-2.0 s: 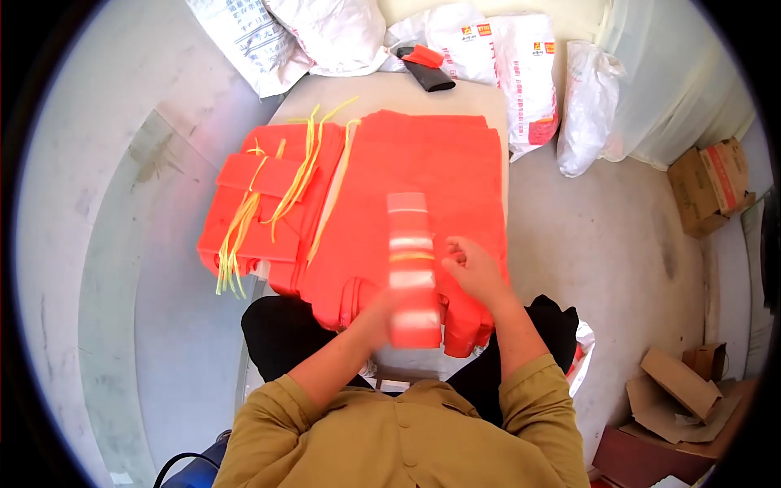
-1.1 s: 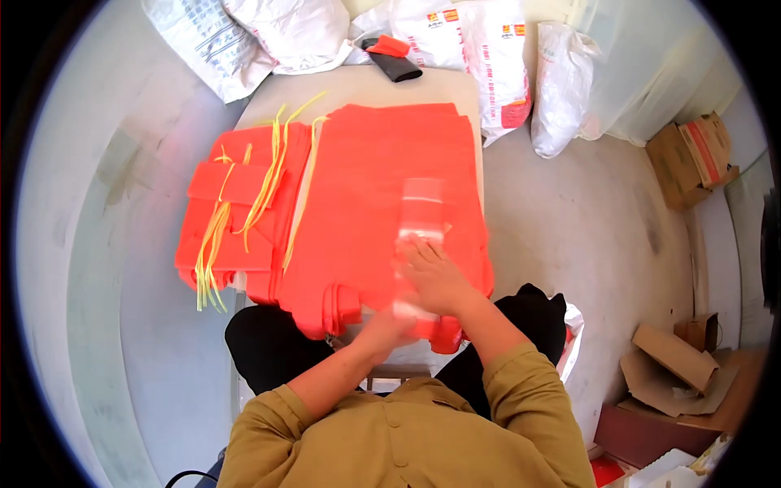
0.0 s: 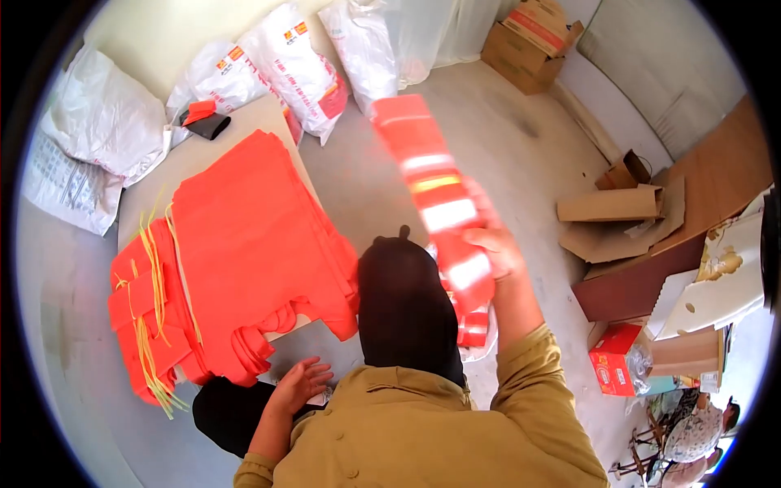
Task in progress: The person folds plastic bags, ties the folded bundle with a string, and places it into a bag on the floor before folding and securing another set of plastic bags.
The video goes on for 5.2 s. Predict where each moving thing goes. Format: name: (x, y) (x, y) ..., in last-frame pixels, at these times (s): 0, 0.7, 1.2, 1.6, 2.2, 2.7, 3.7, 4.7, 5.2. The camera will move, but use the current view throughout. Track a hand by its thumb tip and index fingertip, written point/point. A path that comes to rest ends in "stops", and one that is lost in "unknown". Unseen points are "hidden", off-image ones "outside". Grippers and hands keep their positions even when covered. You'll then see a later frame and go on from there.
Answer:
tied bundle of red plastic bags: (444, 207) (481, 289) (477, 279) (474, 274) (470, 274) (461, 279) hidden hidden hidden
right hand: (464, 234)/(460, 179) (479, 321)/(485, 310) (457, 304)/(464, 281) (462, 292)/(466, 273) (461, 294)/(464, 276) (470, 295)/(474, 285) (271, 276)/(260, 256) (280, 310)/(260, 297) (252, 292)/(255, 295)

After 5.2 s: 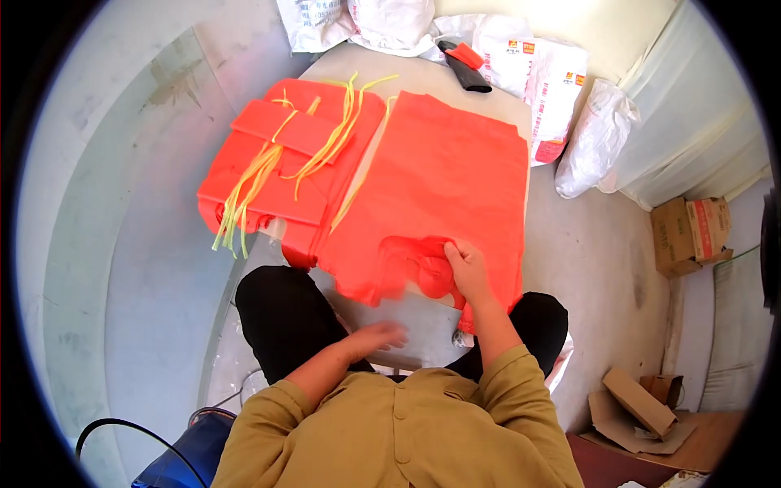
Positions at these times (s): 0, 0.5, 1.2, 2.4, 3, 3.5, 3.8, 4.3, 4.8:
left hand: (401, 330)/(406, 330) (349, 219)/(350, 206) (363, 184)/(361, 179) (338, 273)/(343, 266) (415, 244)/(416, 234) (426, 255)/(429, 237) (423, 256)/(436, 238) (414, 277)/(429, 266) (421, 255)/(422, 256)
right hand: (445, 246)/(440, 249) (456, 238)/(444, 242) (468, 237)/(454, 238) (441, 286)/(433, 280) (433, 300)/(427, 294) (430, 298)/(426, 290) (431, 295)/(429, 287) (433, 281)/(432, 271) (516, 268)/(521, 254)

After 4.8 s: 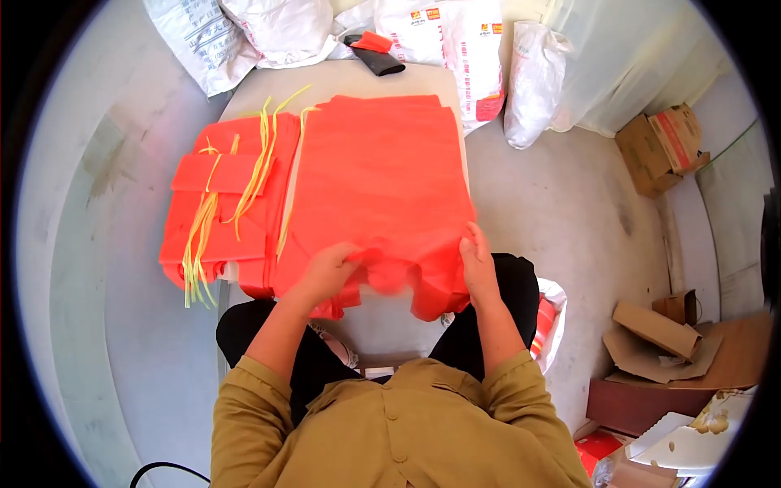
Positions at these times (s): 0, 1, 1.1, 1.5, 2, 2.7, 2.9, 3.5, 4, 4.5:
set of red plastic bags: (378, 189) (376, 195) (374, 194) (364, 184) stops
left hand: (359, 258)/(362, 258) (356, 287)/(367, 274) (355, 289)/(367, 275) (355, 288)/(364, 274) (356, 286)/(363, 276) (359, 283)/(362, 277) (360, 278)/(362, 272) (370, 258)/(367, 248) (363, 260)/(366, 248) (358, 268)/(365, 242)
right hand: (464, 241)/(468, 224) (450, 285)/(433, 274) (439, 277)/(420, 260) (403, 249)/(394, 246) (386, 248)/(387, 233) (375, 245)/(382, 238) (372, 243)/(381, 236) (384, 278)/(378, 262) (383, 276)/(374, 252) (392, 265)/(376, 248)

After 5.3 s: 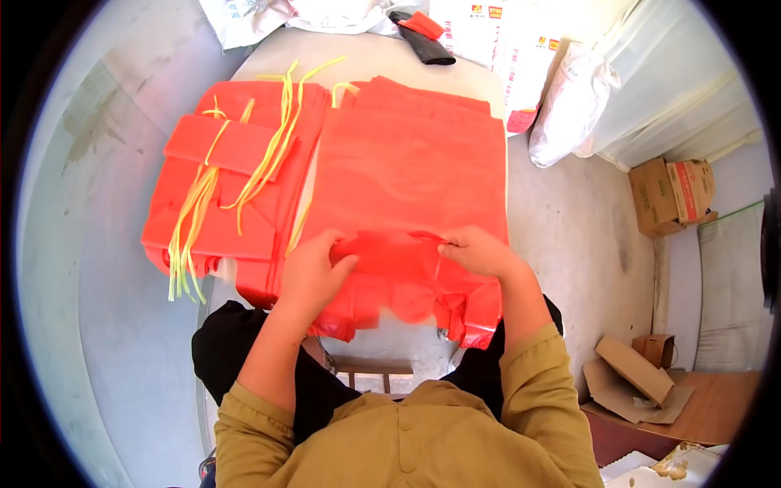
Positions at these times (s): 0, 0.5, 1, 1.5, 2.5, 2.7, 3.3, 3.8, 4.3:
set of red plastic bags: (408, 189) (407, 185) (408, 192) (413, 193) (418, 226) (420, 227) (420, 230) (419, 231) (412, 227)
left hand: (349, 258)/(341, 239) (338, 246)/(329, 234) (343, 260)/(336, 244) (324, 257)/(332, 241) (339, 224)/(332, 197) (340, 226)/(335, 198) (333, 262)/(334, 230) (332, 264)/(333, 238) (328, 265)/(336, 247)
right hand: (441, 250)/(445, 250) (433, 235)/(435, 225) (469, 276)/(459, 251) (490, 264)/(476, 248) (484, 227)/(485, 221) (477, 250)/(478, 230) (497, 292)/(511, 259) (501, 285)/(511, 261) (505, 278)/(506, 265)

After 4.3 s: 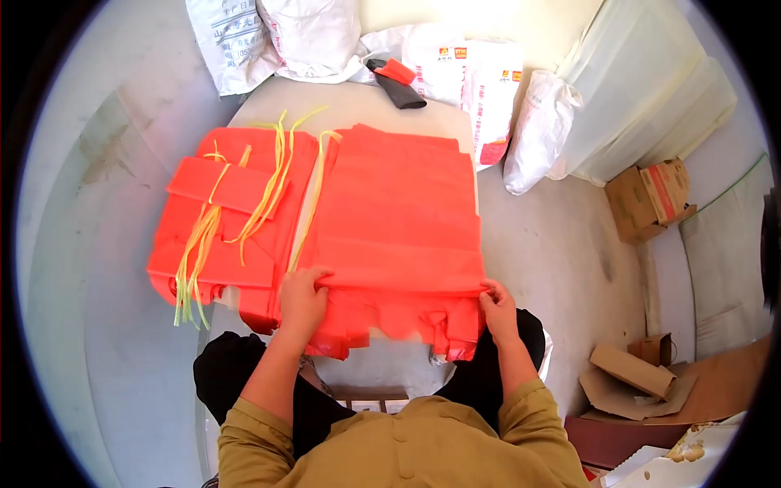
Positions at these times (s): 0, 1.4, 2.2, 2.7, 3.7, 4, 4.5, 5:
set of red plastic bags: (393, 254) (400, 263) (398, 259) (392, 256) (379, 251) stops
left hand: (322, 289)/(328, 273) (328, 243)/(314, 224) (377, 285)/(383, 257) (367, 276)/(372, 256) (376, 304)/(357, 278) (386, 330)/(365, 280) (380, 313)/(377, 291) (386, 313)/(381, 300)
right hand: (481, 293)/(482, 282) (476, 244)/(473, 244) (416, 286)/(403, 259) (424, 271)/(409, 256) (421, 304)/(421, 289) (415, 312)/(414, 293) (416, 302)/(417, 283) (413, 295)/(410, 282)

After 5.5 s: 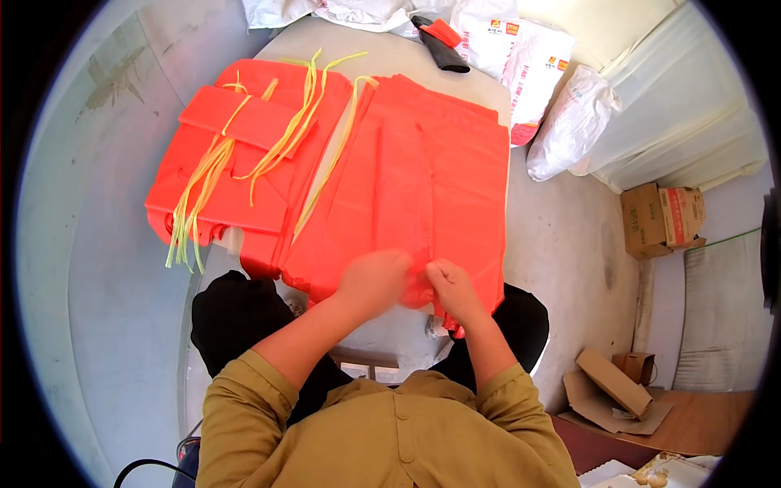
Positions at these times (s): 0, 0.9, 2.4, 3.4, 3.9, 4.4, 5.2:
set of red plastic bags: (404, 212) (402, 212) (403, 211) (389, 219) stops
yellow string: (332, 156) (332, 156) (336, 141) (382, 206) (391, 215) (390, 212) (403, 192)
left hand: (403, 277)/(400, 268) (400, 289)/(401, 282) (312, 232)/(308, 229) (375, 259)/(365, 233) (347, 218)/(349, 191) (333, 198)/(330, 195) (379, 199)/(378, 196)
right hand: (429, 267)/(424, 275) (424, 265)/(428, 239) (412, 237)/(419, 217) (428, 243)/(421, 257) (465, 241)/(465, 223) (455, 223)/(452, 233) (411, 201)/(406, 204)

